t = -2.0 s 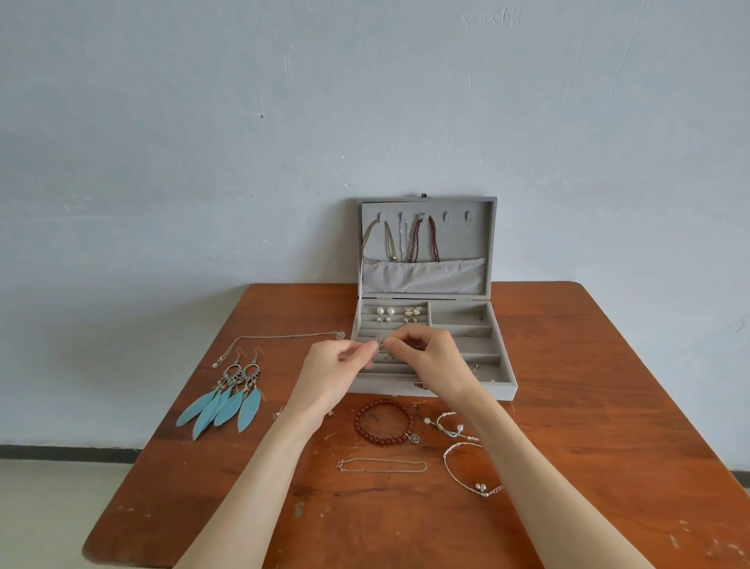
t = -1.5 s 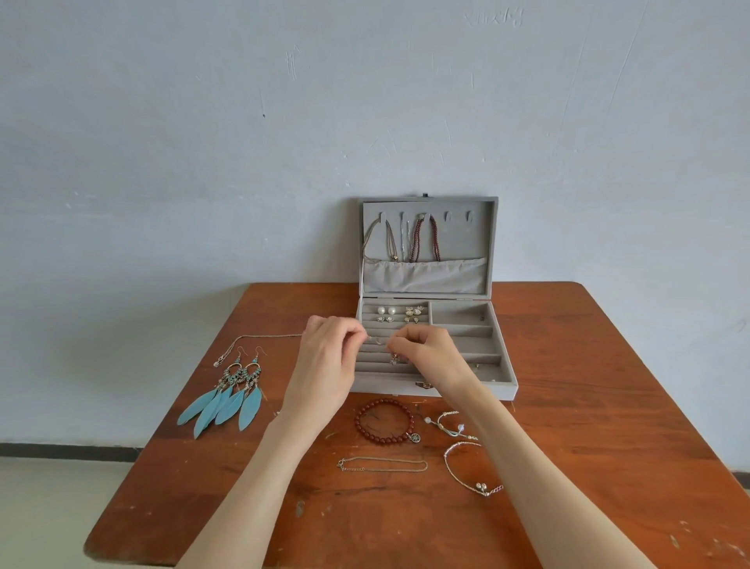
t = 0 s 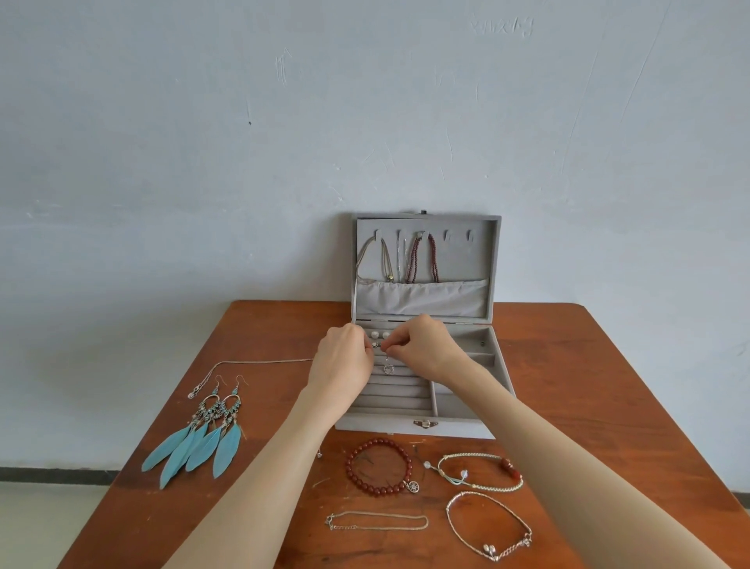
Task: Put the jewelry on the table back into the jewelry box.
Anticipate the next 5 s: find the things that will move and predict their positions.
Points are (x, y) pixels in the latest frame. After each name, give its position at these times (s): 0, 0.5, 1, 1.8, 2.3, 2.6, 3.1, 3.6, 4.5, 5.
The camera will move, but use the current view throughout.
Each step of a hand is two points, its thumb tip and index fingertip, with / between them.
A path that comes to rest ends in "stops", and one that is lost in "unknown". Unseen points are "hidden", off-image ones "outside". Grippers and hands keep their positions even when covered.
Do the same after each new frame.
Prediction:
small stud earring: hidden hidden hidden hidden (314, 422) (311, 424) (311, 422) (347, 400) (403, 366) (406, 365)
small stud earring: (322, 437) (322, 437) (322, 437) (322, 437) (322, 437) (309, 431) (309, 426) (351, 401) (411, 365) (413, 365)
left hand: (362, 340)/(368, 345) (365, 340)/(374, 338) (370, 340)/(374, 333) (373, 355)/(378, 336) (308, 386)/(321, 371) (312, 419)/(319, 412) (313, 413)/(315, 408) (319, 399)/(318, 400) (403, 350)/(398, 360) (408, 352)/(404, 354)
right hand: (392, 344)/(379, 344) (394, 345)/(381, 349) (392, 343)/(385, 338) (387, 352)/(380, 332) (335, 389)/(328, 378) (320, 404)/(309, 395) (319, 414)/(319, 416) (388, 369)/(388, 373) (410, 356)/(411, 356) (410, 352)/(412, 357)

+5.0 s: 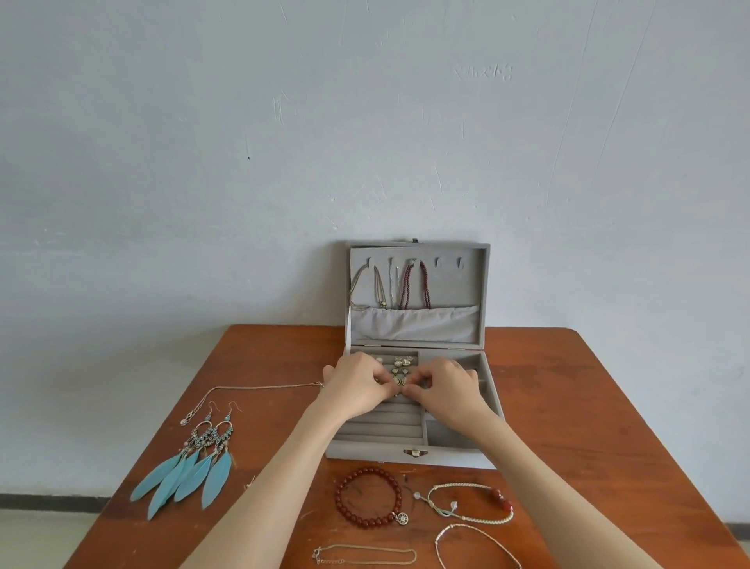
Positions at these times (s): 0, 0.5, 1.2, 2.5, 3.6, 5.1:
tiny silver stud earring: (250, 487) (250, 487) (250, 487) hidden (365, 397) hidden
tiny silver stud earring: (261, 488) (261, 488) (261, 488) (324, 441) (372, 397) hidden
left hand: (400, 378)/(397, 380) (392, 376)/(397, 374) (258, 439)/(274, 428) (272, 463)/(271, 468) (370, 385)/(365, 389) (304, 413)/(319, 393)
right hand: (401, 378)/(404, 383) (409, 382)/(399, 376) (313, 461)/(305, 455) (329, 438)/(328, 439) (374, 388)/(379, 389) (378, 417)/(372, 411)

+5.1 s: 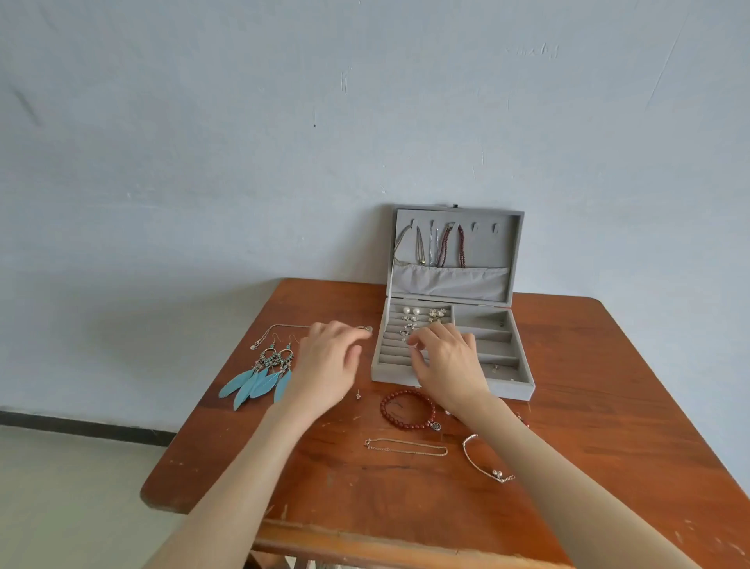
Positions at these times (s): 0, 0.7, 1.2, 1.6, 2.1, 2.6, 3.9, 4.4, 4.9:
turquoise feather earring: (246, 379) (256, 386) (266, 339) (372, 308) (499, 248) (508, 260) (512, 268) (502, 264) (500, 266)
turquoise feather earring: (275, 379) (282, 380) (288, 350) (416, 308) (535, 290) (530, 281) (521, 274) (514, 266) (513, 267)
left hand: (356, 341)/(368, 328) (277, 329)/(277, 330) (274, 304)/(279, 309) (373, 264)/(381, 259) (477, 216)/(485, 210) (488, 218)/(494, 214) (513, 239)/(518, 243) (491, 223)/(500, 228) (496, 224)/(507, 234)
right hand: (416, 352)/(412, 347) (294, 331)/(296, 331) (306, 309)/(302, 312) (422, 254)/(420, 259) (521, 245)/(517, 251) (525, 253)/(521, 255) (532, 235)/(525, 234) (524, 247)/(516, 242) (523, 249)/(515, 245)

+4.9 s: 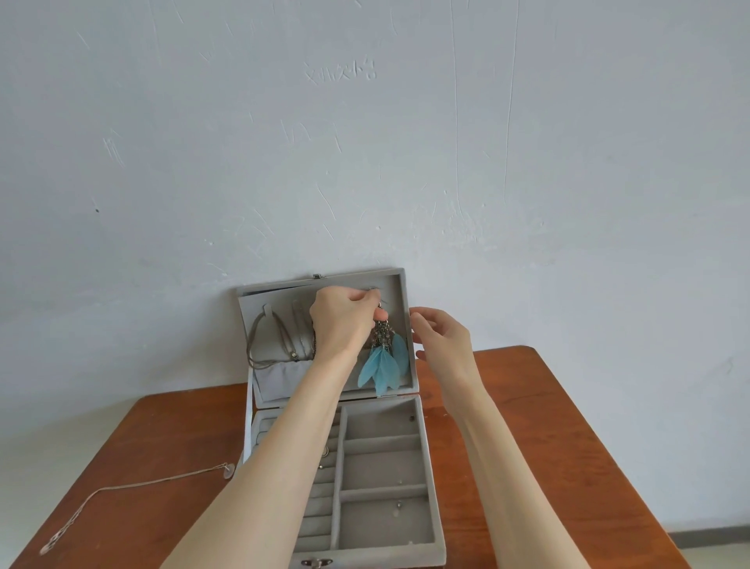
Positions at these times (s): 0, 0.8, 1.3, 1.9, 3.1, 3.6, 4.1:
turquoise feather earring: (375, 355) (377, 359) (378, 359) (382, 366) (349, 334) (359, 320) (370, 334)
turquoise feather earring: (394, 352) (394, 351) (395, 350) (396, 354) (358, 321) (366, 317) (377, 332)
left hand: (374, 289)/(386, 302) (373, 290)/(379, 301) (373, 293)/(377, 302) (380, 299)/(381, 311) (352, 326)/(360, 330) (355, 327)/(357, 305) (367, 341)/(359, 335)
right hand: (416, 313)/(407, 307) (415, 316)/(405, 309) (415, 316)/(407, 307) (415, 316)/(406, 308) (395, 325)/(385, 311) (379, 356)/(369, 357) (379, 356)/(366, 356)

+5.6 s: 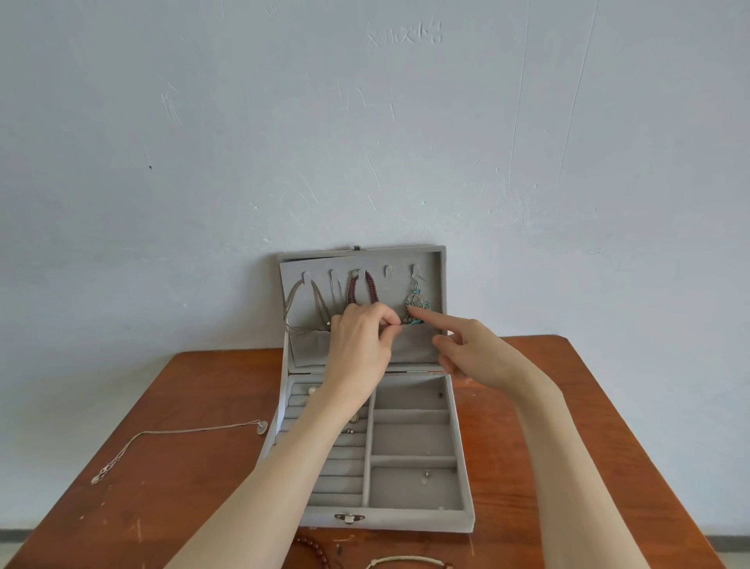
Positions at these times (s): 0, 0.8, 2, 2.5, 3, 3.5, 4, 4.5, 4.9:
red bead bracelet: (307, 554) (307, 554) (352, 448) (407, 386) (405, 392) (411, 396) stops
pale cord bracelet with red bead: (407, 563) (407, 563) (407, 563) (407, 563) (407, 563) (407, 563) outside (411, 425) (411, 427)
left hand: (397, 319)/(397, 321) (294, 470)/(313, 444) (315, 439)/(318, 432) (381, 370)/(381, 375) (389, 379)/(388, 371) (366, 564)/(379, 542) outside (365, 407)/(373, 406) (383, 407)/(390, 400)
right hand: (438, 332)/(404, 302) (334, 452)/(319, 424) (354, 453)/(353, 449) (428, 379)/(423, 377) (428, 386)/(421, 384) (449, 535)/(434, 513) outside (451, 413)/(442, 411) (436, 410)/(431, 408)

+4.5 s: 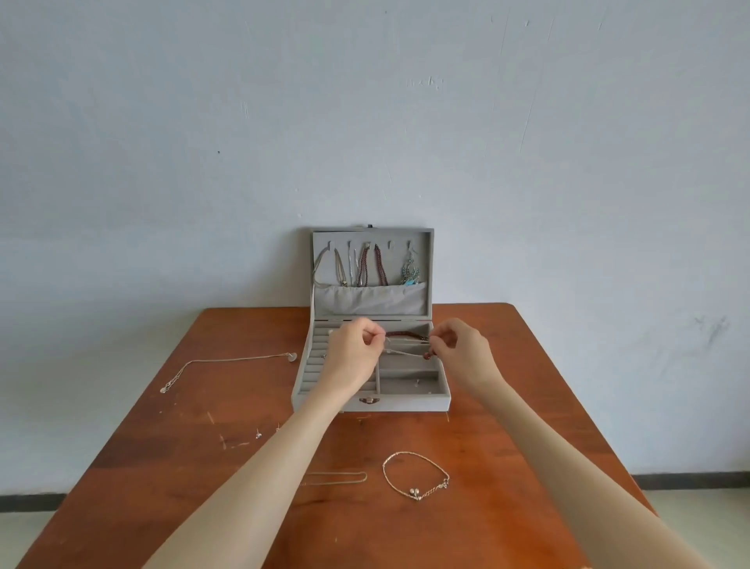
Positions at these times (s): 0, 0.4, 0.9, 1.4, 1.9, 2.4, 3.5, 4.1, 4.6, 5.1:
silver bracelet with bells: (415, 475) (415, 475) (415, 475) (415, 475) (425, 472) (414, 425) (412, 378) (405, 388) stops
thin chain bracelet: (333, 479) (333, 479) (333, 479) (333, 479) (333, 479) (333, 479) (333, 479) (333, 479) (325, 499) (372, 459)
left hand: (379, 332)/(383, 333) (386, 339)/(390, 337) (388, 375)/(392, 368) (413, 498)/(405, 489) (414, 469)/(408, 479) (401, 406)/(405, 400) (395, 363)/(395, 354) (339, 448)/(335, 448) (328, 464)/(323, 464) (361, 442)/(363, 437)
right hand: (436, 336)/(430, 336) (423, 342)/(419, 343) (434, 371)/(429, 364) (446, 477)/(439, 474) (428, 486)/(436, 485) (440, 405)/(442, 416) (427, 367)/(428, 355) (364, 456)/(362, 450) (353, 465)/(357, 466) (401, 417)/(403, 428)

